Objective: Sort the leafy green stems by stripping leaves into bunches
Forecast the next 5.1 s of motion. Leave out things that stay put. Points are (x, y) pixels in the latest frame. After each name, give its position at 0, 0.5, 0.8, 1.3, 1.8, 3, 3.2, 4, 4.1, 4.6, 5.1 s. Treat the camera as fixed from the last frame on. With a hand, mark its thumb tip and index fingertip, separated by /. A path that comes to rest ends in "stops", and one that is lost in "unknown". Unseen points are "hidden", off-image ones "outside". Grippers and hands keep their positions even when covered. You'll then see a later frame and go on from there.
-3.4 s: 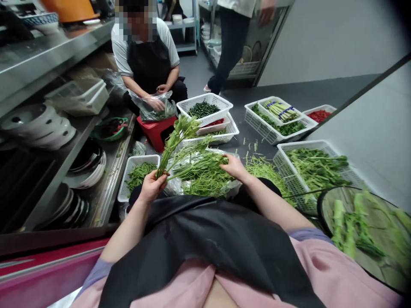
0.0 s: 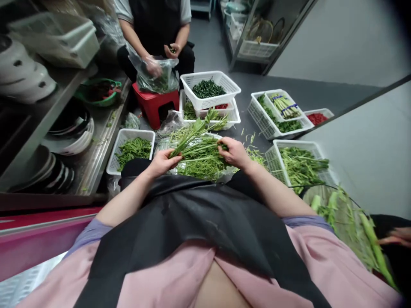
bunch of leafy green stems: (190, 137) (201, 142) (204, 145) (199, 145) (202, 141) (200, 134) (203, 131) (204, 140) (202, 143) (205, 144) (199, 146)
handful of green leaves: (223, 147) (213, 149) (216, 155) (243, 136) hidden (237, 169) (234, 174) (210, 164) (214, 168) (236, 151) hidden
left hand: (183, 158)/(180, 157) (193, 158)/(187, 160) (193, 158)/(187, 161) (195, 158)/(189, 160) (198, 156)/(191, 157) (193, 154)/(188, 155) (194, 154)/(189, 154) (197, 158)/(192, 159) stops
right hand: (215, 147)/(214, 146) (209, 152)/(208, 150) (209, 158)/(209, 159) (225, 134)/(225, 137) (198, 159)/(194, 157) (222, 165)/(221, 163) (218, 165)/(219, 164) (202, 166)/(200, 167) (204, 167)/(203, 169) (225, 150)/(220, 150) (193, 170)/(192, 168)

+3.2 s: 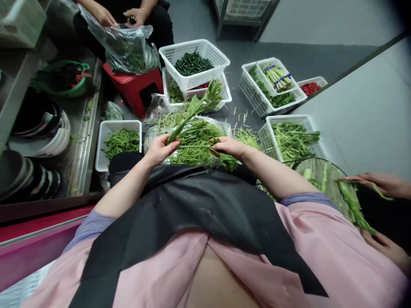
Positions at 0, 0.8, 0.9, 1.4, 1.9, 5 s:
bunch of leafy green stems: (190, 116) (192, 126) (191, 130) (194, 130) (189, 133) hidden
handful of green leaves: (226, 159) (201, 151) (206, 155) (227, 134) hidden hidden
left hand: (182, 143)/(178, 143) (187, 146)/(182, 149) stops
right hand: (209, 151)/(210, 151) (193, 155)/(192, 155) (195, 155)/(195, 157) (216, 134)/(211, 135) (186, 159)/(184, 157) unknown

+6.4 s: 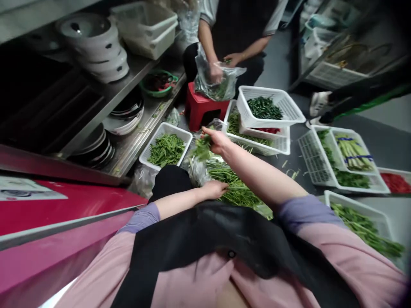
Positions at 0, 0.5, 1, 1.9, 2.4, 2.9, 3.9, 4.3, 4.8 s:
bunch of leafy green stems: hidden (237, 165) (262, 173) (250, 173) (247, 162) (250, 168) (252, 164) (248, 164) (257, 168)
left hand: (228, 191)/(228, 189) (230, 173)/(226, 176) (248, 189)/(238, 186) (240, 189)/(228, 186) (235, 184)/(224, 181) stops
right hand: (202, 126)/(203, 134) (288, 147)/(282, 145) (287, 204)/(281, 195) (256, 187)/(255, 188) (306, 193)/(301, 183) (306, 187)/(298, 186) (306, 197)/(302, 197) (307, 194)/(292, 190) (307, 190)/(300, 188)

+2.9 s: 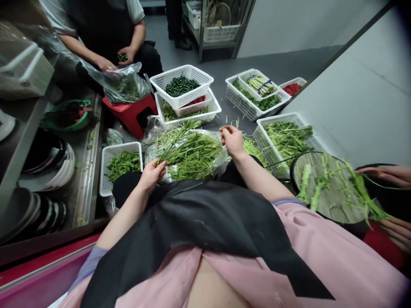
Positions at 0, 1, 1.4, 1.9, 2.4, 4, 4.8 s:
bunch of leafy green stems: (175, 143) (173, 139) (171, 141) (177, 140) (183, 140) (194, 139) (198, 143)
right hand: (218, 131)/(216, 134) (221, 138)/(221, 140) (219, 136)/(214, 139) (225, 133)/(222, 135) (209, 159)/(206, 155) (217, 155)/(218, 157) (211, 160)/(212, 159)

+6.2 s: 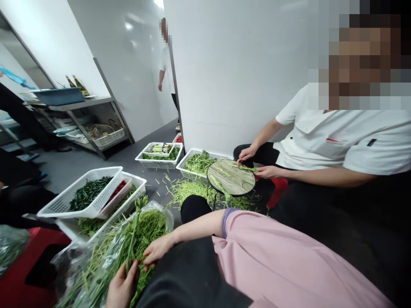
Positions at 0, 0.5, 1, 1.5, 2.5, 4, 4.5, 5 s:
bunch of leafy green stems: (134, 240) (126, 239) (127, 247) (117, 257) (111, 268) (118, 260) (125, 259) (133, 234)
handful of green leaves: hidden hidden hidden hidden (159, 214) hidden hidden (160, 202)
left hand: (140, 262)/(137, 263) (137, 261)/(134, 263) (126, 275)/(129, 275) (107, 283)/(123, 278) (104, 287)/(112, 291) (126, 270)/(127, 278) (126, 274)/(126, 284) (130, 276)/(134, 282)
right hand: (142, 270)/(146, 270) (138, 273)/(141, 272) (156, 219)/(159, 221) (144, 226)/(144, 227) (146, 205)/(150, 208) (131, 258)/(136, 255) (141, 270)/(143, 266) (151, 207)/(154, 206)

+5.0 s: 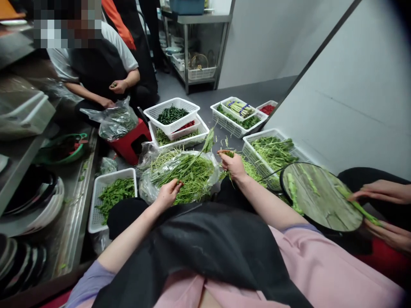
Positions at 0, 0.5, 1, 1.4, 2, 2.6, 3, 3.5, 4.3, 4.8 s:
bunch of leafy green stems: (195, 163) (203, 173) (203, 170) (201, 170) (163, 151) (180, 162) (181, 166) (195, 172) (190, 169) (192, 171)
handful of green leaves: (227, 155) (240, 154) (232, 160) (225, 160) (208, 166) (202, 172) (202, 162) (224, 156) (222, 190) hidden
left hand: (182, 186)/(182, 190) (181, 186)/(185, 183) (178, 186)/(183, 181) (178, 186)/(184, 181) (144, 175)/(150, 166) (154, 179)/(158, 174) (163, 178)/(166, 174) (167, 183)/(172, 178) (179, 174)/(180, 172) (184, 177)/(185, 178)
right hand: (219, 154)/(219, 154) (235, 150)/(231, 148) (228, 159)/(228, 158) (227, 160)/(223, 161) (205, 167)/(204, 166) (197, 172)/(192, 168) (199, 167)/(198, 168) (219, 142)/(221, 146) (200, 174)/(202, 176) unknown

